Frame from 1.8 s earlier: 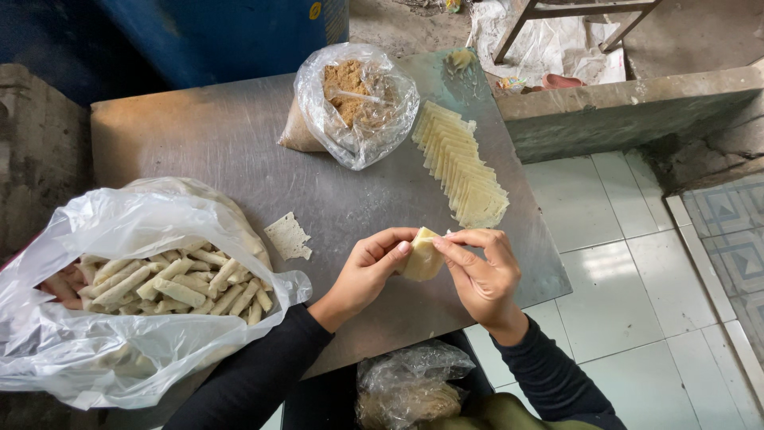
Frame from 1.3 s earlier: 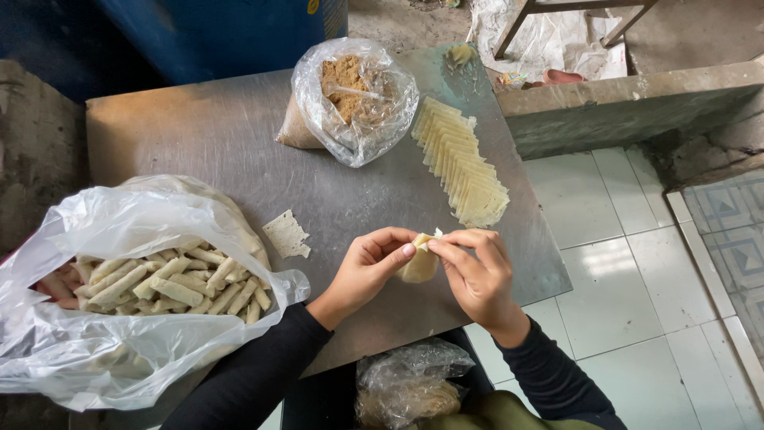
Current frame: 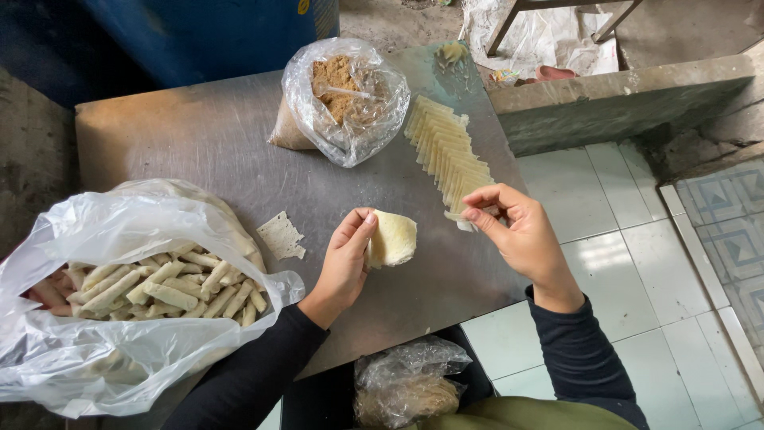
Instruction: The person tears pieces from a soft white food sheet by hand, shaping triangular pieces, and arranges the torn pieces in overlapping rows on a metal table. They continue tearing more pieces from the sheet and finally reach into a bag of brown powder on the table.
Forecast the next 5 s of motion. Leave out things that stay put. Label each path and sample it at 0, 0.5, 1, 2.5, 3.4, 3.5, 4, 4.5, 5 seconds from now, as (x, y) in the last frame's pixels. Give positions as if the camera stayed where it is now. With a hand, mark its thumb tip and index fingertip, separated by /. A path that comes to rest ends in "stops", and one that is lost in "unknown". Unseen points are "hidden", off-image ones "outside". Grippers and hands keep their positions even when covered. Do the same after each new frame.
stack of pale pastry wrappers: (392, 239) (402, 270) (391, 248) (409, 239) (413, 241) (414, 241) (417, 239) (415, 243) (411, 242)
torn white wrapper scrap: (463, 219) (315, 231) (278, 238) stops
thin pale pastry wrapper: hidden hidden hidden (444, 214) (481, 205) stops
left hand: (370, 218)/(380, 222) (387, 244)/(401, 240) (374, 231)/(386, 226) (408, 254)/(410, 220) (410, 252)/(414, 224) (411, 253)/(415, 224) (413, 261)/(417, 220) (417, 275)/(422, 225) (411, 253)/(417, 225)
right hand: (468, 212)/(467, 201) (303, 228)/(288, 220) (348, 218)/(339, 202) (467, 209)/(458, 207) (495, 213)/(482, 206) (495, 217)/(482, 208) (488, 224)/(477, 208) (433, 265)/(425, 252) (438, 244)/(435, 242)

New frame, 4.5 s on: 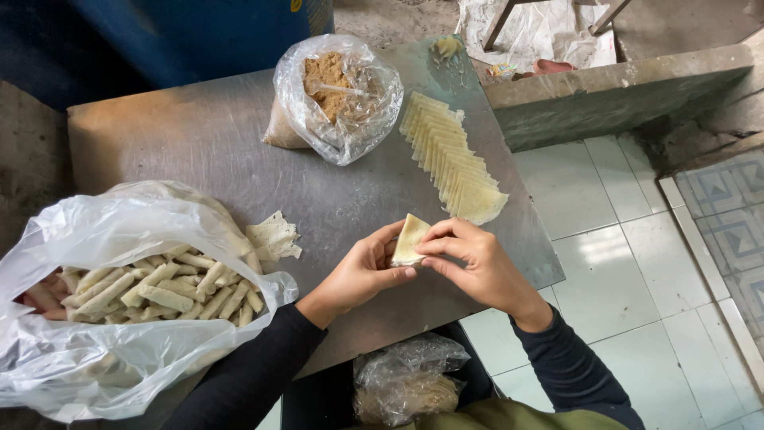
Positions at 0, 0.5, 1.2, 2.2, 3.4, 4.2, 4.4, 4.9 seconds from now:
thin pale pastry wrapper: hidden (411, 236) (491, 205) (484, 213) hidden hidden hidden hidden
thin pale pastry wrapper: hidden hidden hidden (417, 241) (484, 211) (485, 209) hidden hidden
thin pale pastry wrapper: hidden hidden hidden hidden hidden (432, 238) (499, 201) (489, 218)
left hand: (412, 273)/(416, 222) (406, 251)/(412, 223) (404, 246)/(409, 218) (411, 268)/(416, 222) (412, 263)/(416, 219) (412, 265)/(418, 224) (411, 262)/(415, 216) (411, 258)/(414, 208)
right hand: (428, 263)/(419, 250) (433, 241)/(429, 240) (504, 225)/(482, 210) (430, 271)/(427, 251) (497, 232)/(480, 222) (449, 243)/(442, 238) (507, 203)/(504, 200) (503, 238)/(484, 228)

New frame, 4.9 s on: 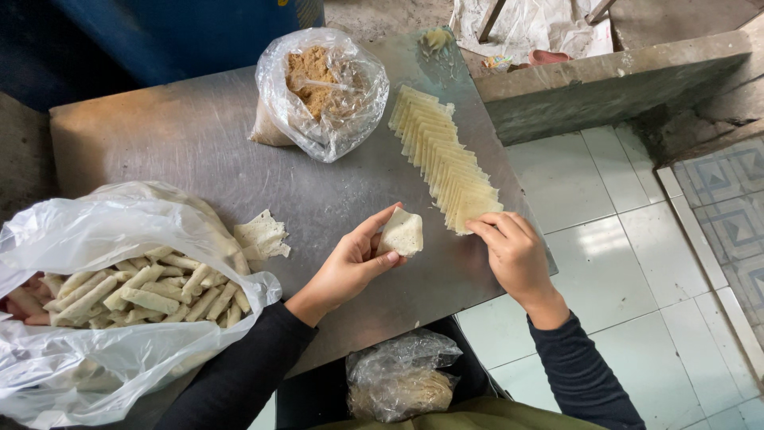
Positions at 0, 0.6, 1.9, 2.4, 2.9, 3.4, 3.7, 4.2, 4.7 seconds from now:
stack of pale pastry wrappers: (401, 234) (438, 242) (485, 234) hidden hidden hidden hidden hidden hidden
left hand: (397, 255)/(400, 205) (439, 268)/(443, 209) (485, 251)/(464, 213) (450, 209)/(410, 162) (457, 213)/(412, 164) (498, 238)/(441, 169) (493, 222)/(440, 161) stops
right hand: (490, 233)/(471, 223) (487, 241)/(480, 218) (499, 220)/(506, 212) (477, 59)/(435, 16) (464, 55)/(431, 37) (519, 196)/(488, 191) (513, 214)/(477, 201) (532, 195)/(479, 186) (521, 193)/(477, 204)

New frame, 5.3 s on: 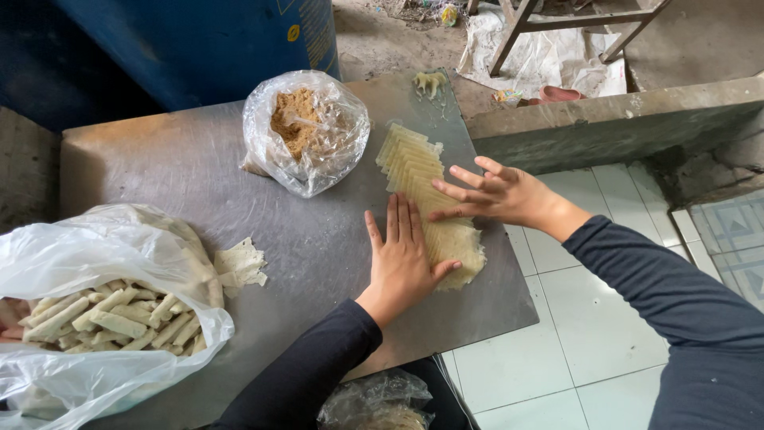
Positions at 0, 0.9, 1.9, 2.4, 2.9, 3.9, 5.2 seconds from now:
left hand: (459, 265)/(408, 203) (456, 266)/(403, 205) (428, 235)/(393, 187) (414, 225)/(396, 188) (411, 224)/(395, 186) (406, 206)/(387, 169) (405, 206)/(385, 168)
right hand: (471, 186)/(426, 214) (441, 135)/(391, 133) (455, 181)/(410, 175) (457, 174)/(424, 171) (440, 157)/(396, 166) (439, 95)/(407, 93) (415, 107)/(367, 120)

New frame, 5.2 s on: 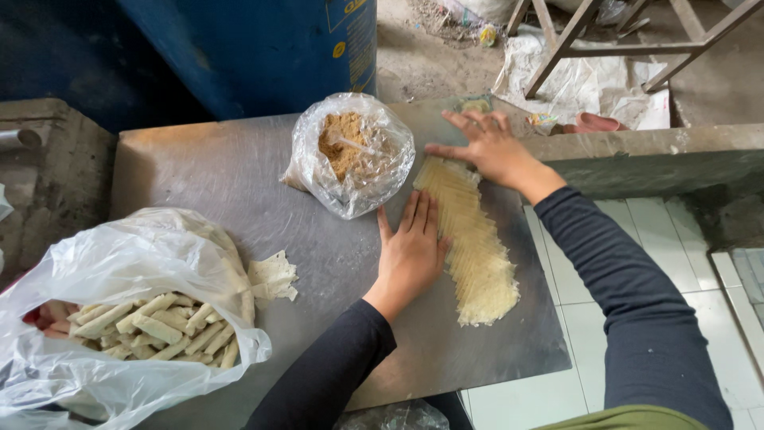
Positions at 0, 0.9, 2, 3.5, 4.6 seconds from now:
thin pale triangular wrapper: hidden hidden hidden (490, 312) (522, 261)
left hand: (447, 238)/(429, 198) (446, 240)/(430, 199) (472, 343)/(466, 322) (469, 360)/(462, 356) (447, 355)/(447, 337)
right hand: (465, 139)/(415, 148) (482, 145)/(431, 136) (549, 330)/(490, 327) (489, 381)/(494, 362) (550, 283)/(548, 277)

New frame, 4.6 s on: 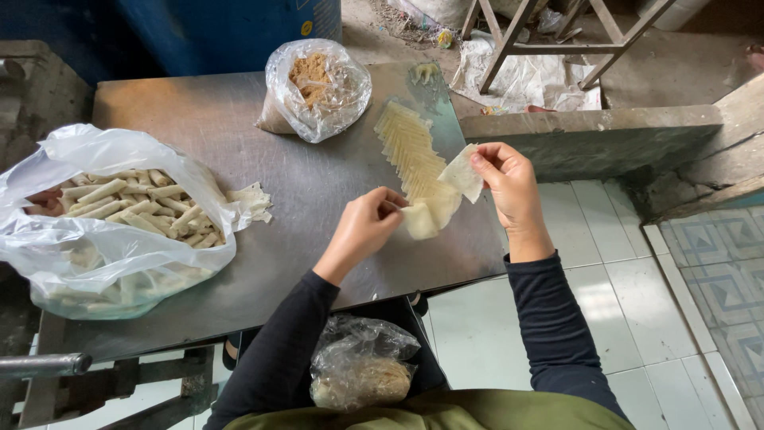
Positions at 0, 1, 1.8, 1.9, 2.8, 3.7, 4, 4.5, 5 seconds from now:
thin pale triangular wrapper: (463, 173) (359, 177) stops
thin pale triangular wrapper: (419, 220) (301, 235) (299, 227) (300, 227) (297, 226) (295, 230) (298, 231) stops
thin pale triangular wrapper: (443, 205) (387, 211) (367, 203) stops
small clear plastic spoon: hidden (298, 78) (301, 61) (295, 60) (305, 48) (320, 229) (314, 244) (325, 70) hidden
left hand: (398, 213)/(398, 204) (272, 237)/(273, 223) (280, 230)/(271, 224) (280, 229)/(270, 223) (274, 234)/(268, 225) (269, 239)/(265, 228) (272, 239)/(267, 228) (272, 235)/(271, 226) (288, 237)/(281, 226)
right hand: (475, 157)/(473, 154) (397, 230)/(395, 217) (319, 78)/(332, 57) (300, 62)/(311, 45) (306, 22)/(300, 28) (348, 224)/(339, 222) (347, 254)/(329, 250) (366, 83)/(354, 71) (320, 226)/(327, 212)

